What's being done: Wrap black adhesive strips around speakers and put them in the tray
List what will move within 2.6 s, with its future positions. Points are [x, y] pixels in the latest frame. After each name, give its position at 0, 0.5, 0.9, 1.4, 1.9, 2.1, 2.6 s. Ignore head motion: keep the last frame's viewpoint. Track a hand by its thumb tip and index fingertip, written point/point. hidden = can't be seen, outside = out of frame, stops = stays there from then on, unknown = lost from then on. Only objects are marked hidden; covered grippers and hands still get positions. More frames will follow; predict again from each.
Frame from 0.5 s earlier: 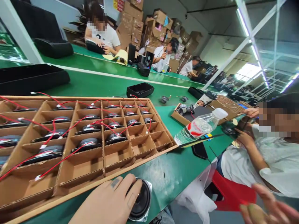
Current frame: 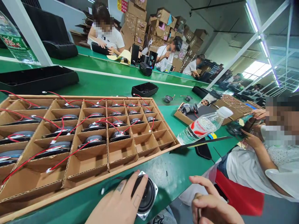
square-framed black speaker: [145, 195] [148, 194] [149, 203] stops
black adhesive strip: hidden [185, 216] [185, 214] [181, 196] [179, 194] [177, 191] [160, 190]
left hand: [130, 210]/[147, 177] [137, 209]/[152, 174] outside/[147, 169] [135, 223]/[144, 165] [135, 223]/[146, 166] outside/[146, 169] [134, 222]/[147, 173]

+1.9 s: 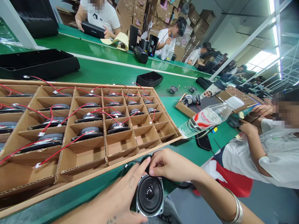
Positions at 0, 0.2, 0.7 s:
black adhesive strip: [180, 185] [178, 183] [161, 182]
left hand: [135, 213]/[147, 159] [134, 214]/[146, 161] [135, 212]/[147, 165]
right hand: [154, 173]/[151, 179] [152, 173]/[153, 178] [158, 177]/[171, 184]

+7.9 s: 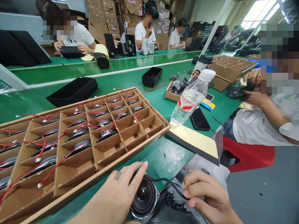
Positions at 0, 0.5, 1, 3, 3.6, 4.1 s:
black adhesive strip: [171, 183] [167, 178] [161, 173] [158, 176] [156, 172] [156, 174]
left hand: [134, 220]/[145, 166] [127, 211]/[147, 181] [134, 219]/[143, 174] [147, 215]/[142, 162] [141, 220]/[144, 175] [135, 216]/[144, 176]
right hand: [190, 203]/[185, 199] [191, 176]/[186, 176] [182, 173]/[180, 174] [168, 180]/[166, 174] [165, 171]/[165, 171] [164, 175]/[165, 176]

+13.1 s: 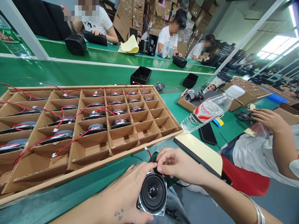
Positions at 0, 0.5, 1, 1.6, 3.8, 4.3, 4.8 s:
square-framed black speaker: [153, 193] [153, 193] [153, 193] [152, 192] [156, 190] [157, 190] [156, 187]
black adhesive strip: [177, 182] [176, 181] [164, 179] [169, 191] [208, 205] [185, 206] [188, 204]
left hand: [144, 216]/[158, 167] [145, 217]/[157, 167] [144, 213]/[154, 166] [139, 210]/[153, 168] [155, 201]/[163, 173] [162, 203]/[165, 174] [161, 202]/[161, 172]
right hand: [157, 171]/[159, 173] [157, 172]/[157, 175] [159, 172]/[155, 176] [170, 182]/[173, 182] unknown

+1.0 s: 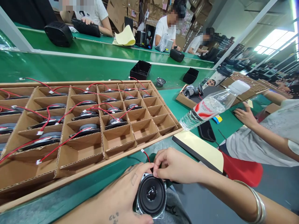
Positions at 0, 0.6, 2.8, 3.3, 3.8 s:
square-framed black speaker: [151, 195] [151, 194] [155, 193] [155, 194] [154, 189]
black adhesive strip: [164, 180] [168, 193] [209, 206] [185, 209] [188, 206]
left hand: [143, 217]/[153, 167] [138, 213]/[151, 169] [154, 204]/[162, 175] [162, 207]/[164, 176] [161, 204]/[160, 173]
right hand: [158, 173]/[154, 178] [170, 185]/[172, 184] unknown

